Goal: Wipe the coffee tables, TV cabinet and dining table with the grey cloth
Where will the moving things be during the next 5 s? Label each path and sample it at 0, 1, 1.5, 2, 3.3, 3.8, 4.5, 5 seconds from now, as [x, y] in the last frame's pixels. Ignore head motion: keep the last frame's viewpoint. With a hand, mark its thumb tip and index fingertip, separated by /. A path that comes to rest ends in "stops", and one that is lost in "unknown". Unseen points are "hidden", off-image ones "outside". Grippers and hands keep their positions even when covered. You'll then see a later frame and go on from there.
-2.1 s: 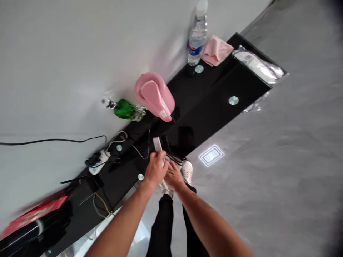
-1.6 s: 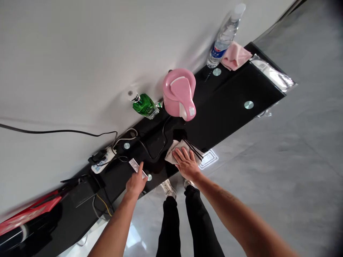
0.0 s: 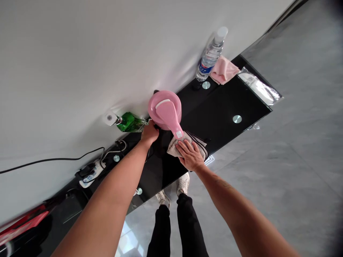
grey cloth: [186, 146] [186, 147] [185, 148] [186, 148] [175, 159] [206, 131] [186, 122] [201, 112]
pink electric kettle: [166, 111] [166, 111] [166, 111] [166, 111] [166, 111] [169, 111] [148, 129] [153, 118]
small dark bottle with round cap: hidden [131, 139] [118, 145] hidden hidden hidden hidden hidden
thin black power cord: [150, 153] [150, 153] [150, 153] [150, 153] [144, 153] [140, 168] stops
right hand: [180, 158]/[176, 145] [180, 158]/[176, 145] [179, 157]/[176, 145] [180, 158]/[176, 146] [171, 170]/[166, 158] [195, 142]/[197, 128] [180, 134]/[173, 123] [192, 120]/[191, 107]

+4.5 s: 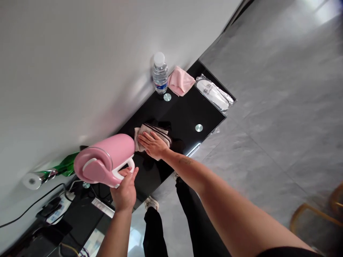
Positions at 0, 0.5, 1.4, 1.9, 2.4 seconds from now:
grey cloth: [152, 138] [163, 127] [165, 157] [180, 119] [204, 126]
pink electric kettle: [105, 161] [106, 150] [110, 144] stops
left hand: [132, 171]/[127, 176] [138, 160]/[131, 165] [143, 181]/[132, 173] unknown
right hand: [146, 151]/[138, 141] [156, 136]/[152, 124] [159, 171]/[159, 156] [175, 129]/[173, 118] [195, 131]/[202, 120]

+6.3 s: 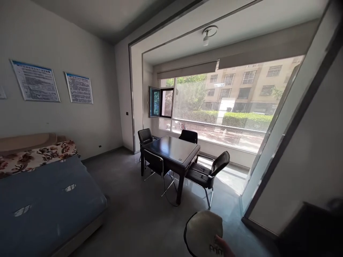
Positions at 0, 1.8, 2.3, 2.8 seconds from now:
grey cloth: hidden [162, 126] [160, 145] [156, 145]

